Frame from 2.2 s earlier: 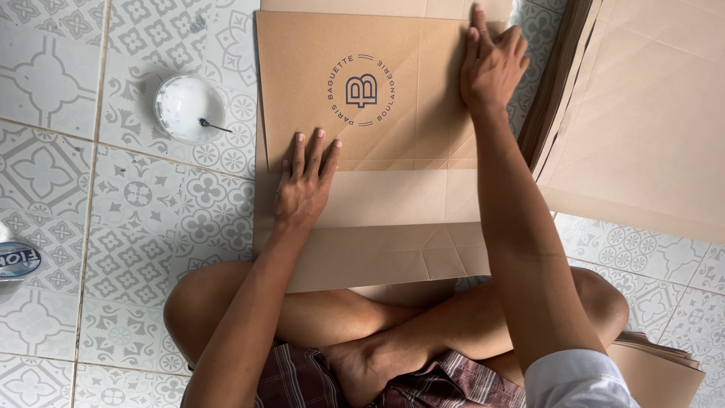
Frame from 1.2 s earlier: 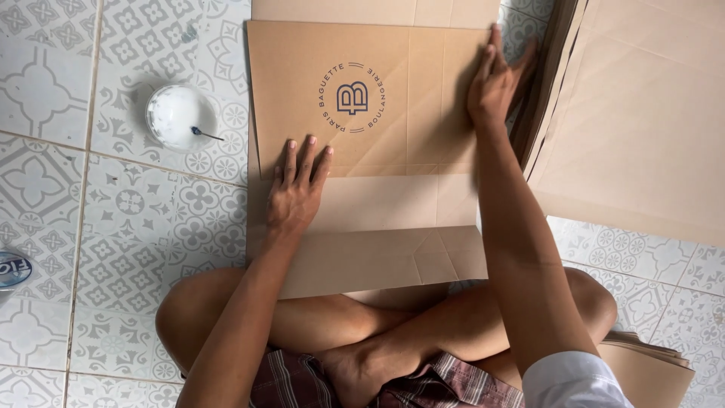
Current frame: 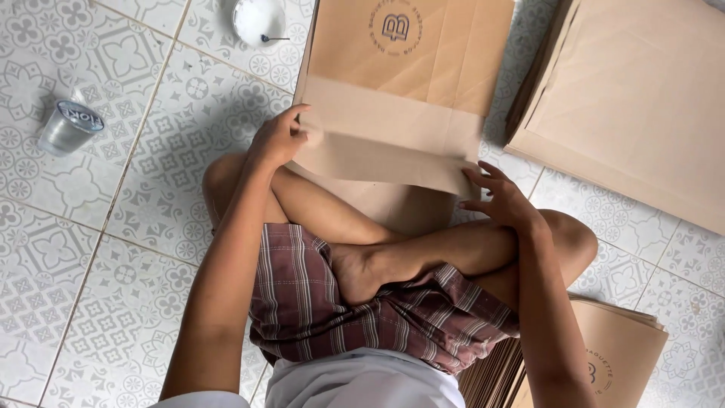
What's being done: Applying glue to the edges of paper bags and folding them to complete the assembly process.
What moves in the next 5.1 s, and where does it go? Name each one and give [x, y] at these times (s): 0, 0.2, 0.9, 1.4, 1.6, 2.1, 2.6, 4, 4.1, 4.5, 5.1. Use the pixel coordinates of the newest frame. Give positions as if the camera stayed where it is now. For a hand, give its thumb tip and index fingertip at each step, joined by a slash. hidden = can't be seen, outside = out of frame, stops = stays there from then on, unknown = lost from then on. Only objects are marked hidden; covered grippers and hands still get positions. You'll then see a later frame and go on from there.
small blue-tipped glue stick: [275, 39] [275, 39] [275, 39] [275, 39] [278, 41] [274, 23] [285, 17] [270, 20] [269, 8] [280, 1] [422, 109]
left hand: [304, 134]/[308, 111] [304, 120]/[309, 106] [270, 79]/[268, 72] [247, 43]/[248, 42] [256, 47]/[249, 41] [258, 44]/[252, 35] [248, 40]/[247, 38] [362, 85]/[366, 66] [344, 73]/[347, 62] [317, 86]/[312, 75] [344, 55]/[320, 29]
right hand: [461, 205]/[466, 168] [452, 209]/[456, 170] [434, 152]/[434, 137] [296, 52]/[295, 33] [293, 49]/[291, 37] [297, 26]/[296, 28] [306, 23]/[309, 31] [294, 29]/[286, 13] [295, 19]/[288, 5] [303, 15]/[300, 20] [434, 123]/[424, 130]

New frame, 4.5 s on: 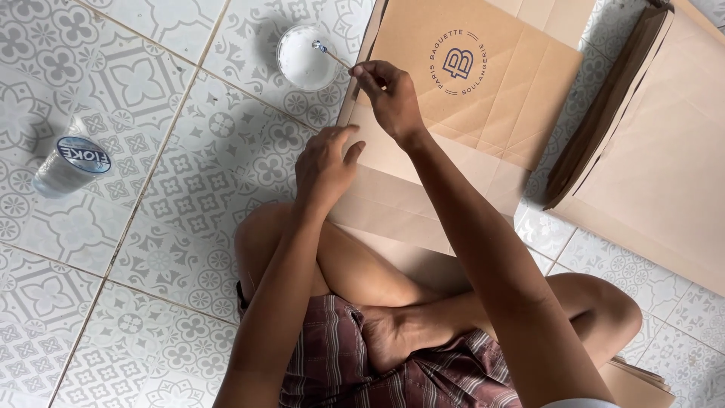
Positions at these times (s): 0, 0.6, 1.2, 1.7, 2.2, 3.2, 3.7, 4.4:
brown Paris Baguette paper bag: [439, 125] [439, 125] [439, 125] [445, 129] [445, 129] [484, 165] [442, 233] [427, 196]
small blue-tipped glue stick: [334, 57] [479, 191] [500, 198] [495, 200] [493, 200] [498, 212] [486, 253] [438, 254]
left hand: [362, 147]/[356, 132] [383, 100]/[360, 69] [358, 95]/[349, 75] [381, 93]/[348, 71] [380, 92]/[349, 78] [415, 110]/[397, 83] [380, 225]/[360, 204] [372, 201]/[358, 181]
right hand: [358, 73]/[351, 75] [488, 206]/[475, 208] [504, 217]/[491, 213] [499, 219]/[486, 215] [498, 220]/[484, 216] [498, 233]/[486, 227] [488, 268]/[476, 262] [450, 264]/[442, 260]

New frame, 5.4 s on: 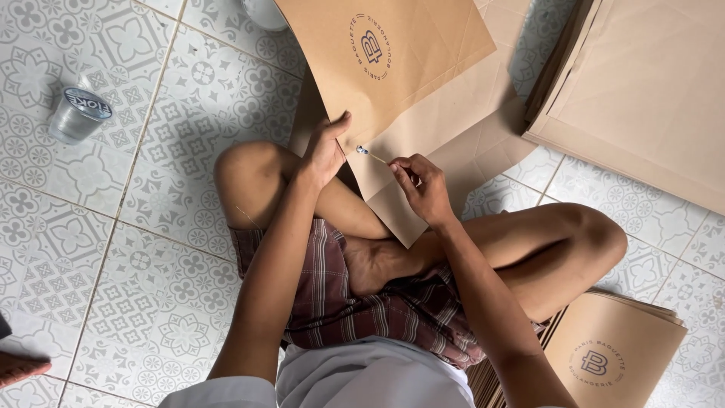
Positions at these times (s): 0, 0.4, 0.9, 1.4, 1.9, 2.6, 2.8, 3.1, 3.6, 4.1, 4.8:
brown Paris Baguette paper bag: [402, 102] [404, 102] [400, 114] [385, 143] [386, 161] [377, 149] [377, 142] [386, 128] [392, 111] stops
small blue-tipped glue stick: [375, 156] [368, 159] [382, 169] [424, 205] [414, 239] [411, 184] [425, 158] [429, 133] [394, 140] [387, 154] [402, 133]
left hand: [349, 114]/[347, 114] [352, 116]/[352, 114] [344, 128]/[345, 126] [333, 153]/[339, 152] [329, 171]/[334, 166] [329, 160]/[304, 145] [320, 145]/[297, 136] [337, 130]/[320, 126] [333, 120]/[325, 117] [329, 114]/[334, 110] [333, 111]/[335, 110]
right hand: [392, 169]/[390, 168] [388, 170]/[386, 168] [399, 182]/[398, 183] [438, 229]/[430, 224] [429, 262]/[422, 255] [432, 196]/[432, 195] [444, 175]/[438, 175] [447, 150]/[440, 151] [413, 152]/[413, 155] [409, 161]/[407, 161] [420, 141]/[418, 142]

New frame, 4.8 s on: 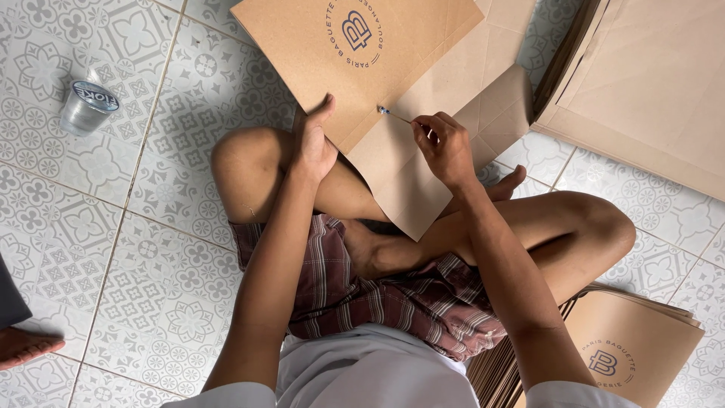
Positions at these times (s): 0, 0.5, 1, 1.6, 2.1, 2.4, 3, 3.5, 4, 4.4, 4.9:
small blue-tipped glue stick: [398, 117] [389, 121] [369, 139] [409, 105] [456, 50] [449, 53] [449, 51] [443, 63] [409, 93] [392, 112] [363, 137]
left hand: [329, 95]/[332, 93] [331, 95]/[334, 93] [331, 94]/[335, 92] [334, 95]/[336, 92] [335, 88]/[343, 85] [336, 91]/[332, 92] [340, 90]/[333, 88] [341, 87]/[334, 85] [342, 85]/[335, 81] [339, 83]/[336, 81] [334, 87]/[336, 85]
right hand: [416, 125]/[413, 126] [409, 130]/[407, 132] [392, 144]/[392, 146] [428, 113]/[427, 113] [472, 62]/[471, 61] [465, 61]/[465, 61] [464, 64]/[463, 63] [452, 75]/[451, 75] [423, 99]/[423, 102] [411, 118]/[408, 123] [382, 142]/[380, 143]

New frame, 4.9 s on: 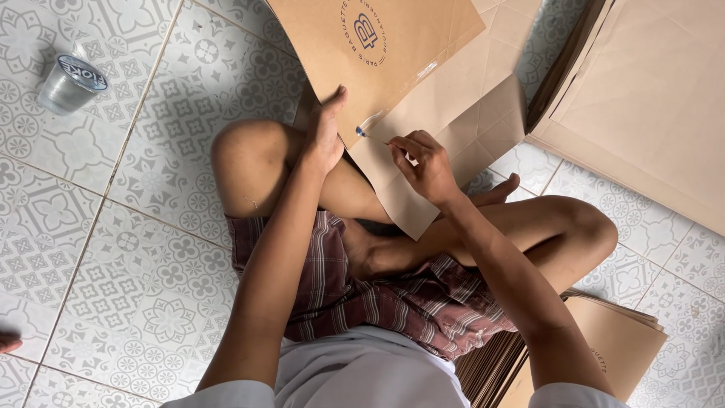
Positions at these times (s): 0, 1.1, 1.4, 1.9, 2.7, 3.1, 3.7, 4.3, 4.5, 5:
brown Paris Baguette paper bag: [395, 91] [402, 94] [403, 95] [403, 95] [405, 93] [399, 86] [399, 76] stops
small blue-tipped glue stick: [374, 138] [370, 150] [370, 148] [379, 140] [398, 123] [410, 99] [447, 61] [422, 82] [437, 67] [437, 67]
right hand: [392, 145]/[390, 146] [389, 155]/[388, 153] [390, 152]/[389, 152] [396, 152]/[397, 152] [414, 134]/[412, 133] [426, 109]/[423, 108] [461, 74]/[459, 70] [440, 85]/[437, 84] [446, 81]/[444, 79] [451, 77]/[447, 77]

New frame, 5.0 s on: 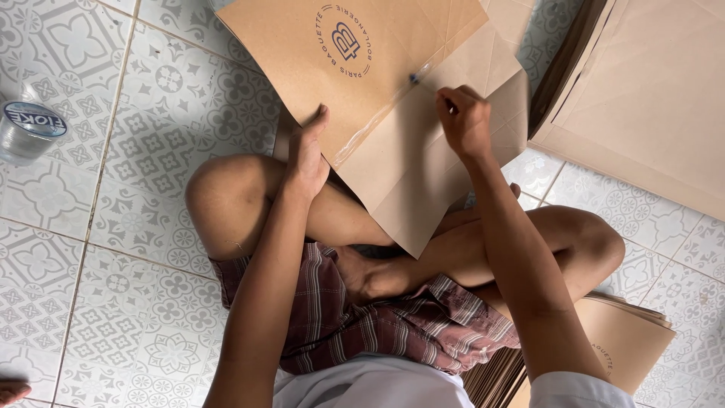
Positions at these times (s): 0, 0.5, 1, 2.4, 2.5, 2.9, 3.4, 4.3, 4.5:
small blue-tipped glue stick: [426, 87] [408, 104] [395, 116] [369, 143] [359, 155] [351, 166] [352, 167] [355, 172] [359, 162]
right hand: [441, 98]/[437, 97] [423, 109]/[420, 110] [413, 117]/[410, 118] [388, 151]/[384, 148] [381, 161]/[377, 158] [373, 170]/[370, 166] [374, 171]/[370, 167] [378, 174]/[374, 170] [380, 169]/[376, 165]

